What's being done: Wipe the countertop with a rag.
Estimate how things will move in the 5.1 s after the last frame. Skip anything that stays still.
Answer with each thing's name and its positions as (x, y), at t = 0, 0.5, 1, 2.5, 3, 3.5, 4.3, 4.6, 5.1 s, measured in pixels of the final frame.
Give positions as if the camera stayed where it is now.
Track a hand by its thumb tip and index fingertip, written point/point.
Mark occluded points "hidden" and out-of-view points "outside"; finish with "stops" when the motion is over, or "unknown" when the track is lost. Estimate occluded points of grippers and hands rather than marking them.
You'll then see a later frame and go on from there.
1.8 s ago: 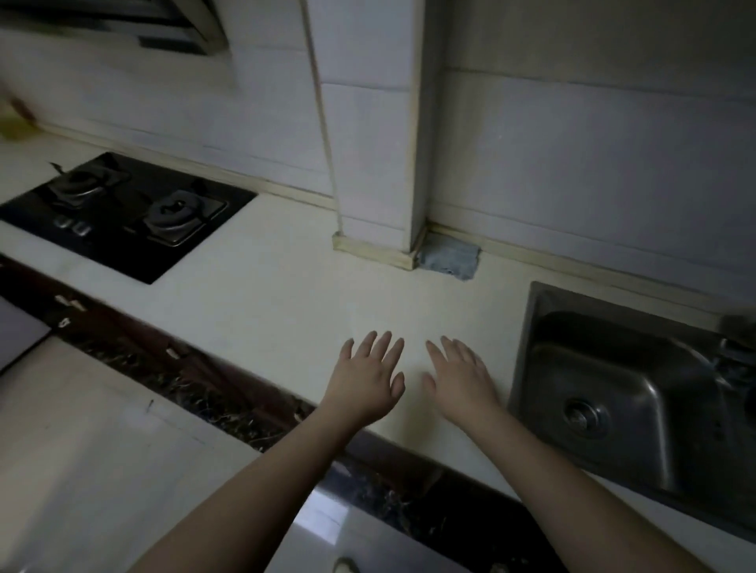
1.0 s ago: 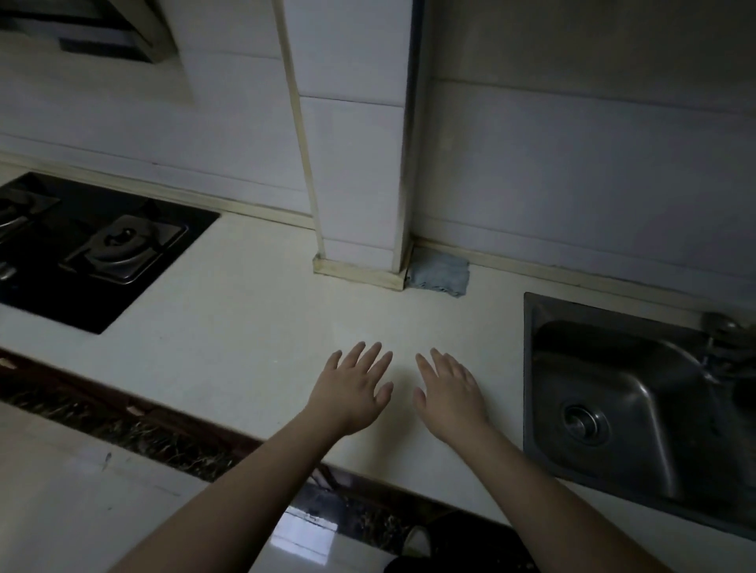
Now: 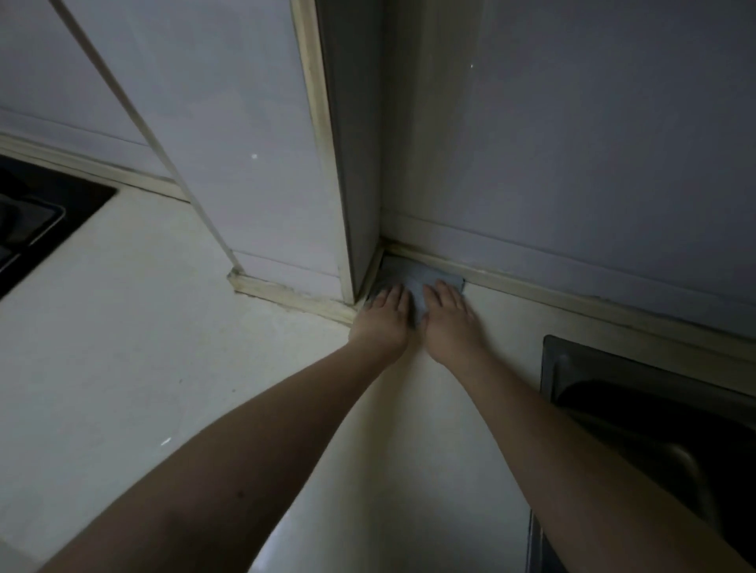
blue-gray rag: (416, 291) (414, 305) (389, 363) (175, 326) (123, 348) (111, 388) (160, 450) (177, 462) (220, 482)
left hand: (407, 313)/(406, 284) (411, 334)/(403, 303) (378, 393)/(375, 355) (135, 347)/(158, 320) (86, 386)/(104, 353) (98, 439)/(104, 401) (168, 523)/(161, 502) (190, 521)/(182, 508) (226, 520)/(223, 514)
right hand: (422, 310)/(428, 276) (414, 332)/(419, 298) (381, 392)/(395, 351) unknown

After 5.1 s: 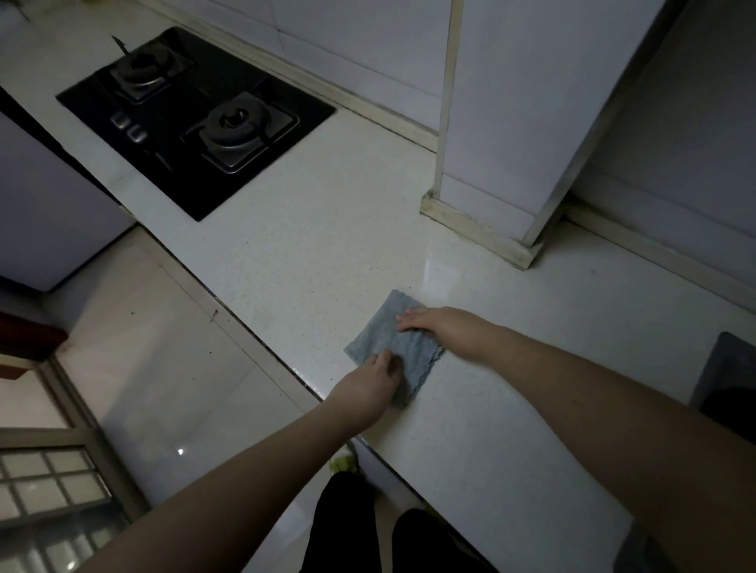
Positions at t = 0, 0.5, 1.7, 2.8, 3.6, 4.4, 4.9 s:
blue-gray rag: (396, 346) (457, 367) (504, 412) (316, 287) (454, 312) (450, 417) (484, 404)
left hand: (401, 371)/(394, 369) (462, 399)/(457, 387) (480, 425)/(500, 401) (304, 305)/(311, 282) (444, 323)/(457, 296) (422, 435)/(437, 415) (456, 420)/(471, 399)
right hand: (409, 328)/(399, 326) (462, 349)/(457, 338) (482, 498)/(498, 442) (320, 314)/(322, 276) (464, 342)/(469, 314) (451, 467)/(455, 435) (473, 473)/(487, 425)

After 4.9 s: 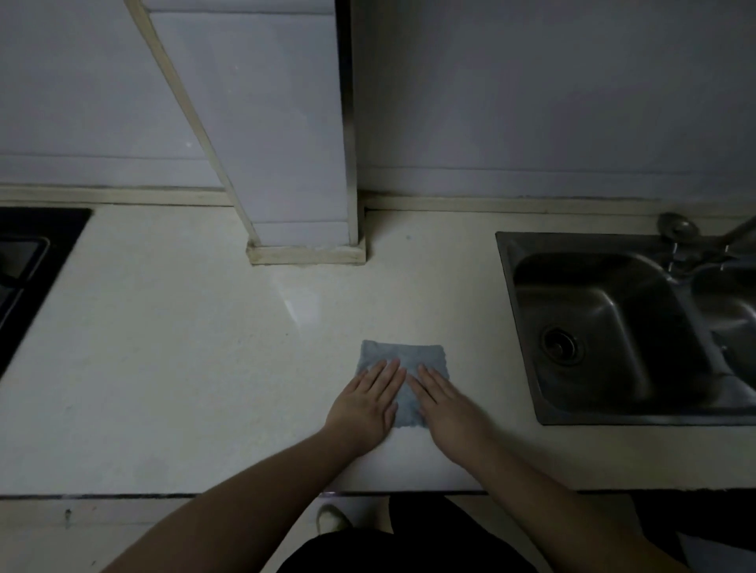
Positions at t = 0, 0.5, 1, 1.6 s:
blue-gray rag: (403, 382) (414, 280) (404, 235) (405, 228)
left hand: (392, 410)/(392, 386) (410, 290)/(409, 263) (402, 244)/(402, 221) (400, 233)/(398, 218)
right hand: (429, 438)/(415, 394) (432, 294)/(421, 263) (419, 250)/(411, 222) (418, 236)/(412, 220)

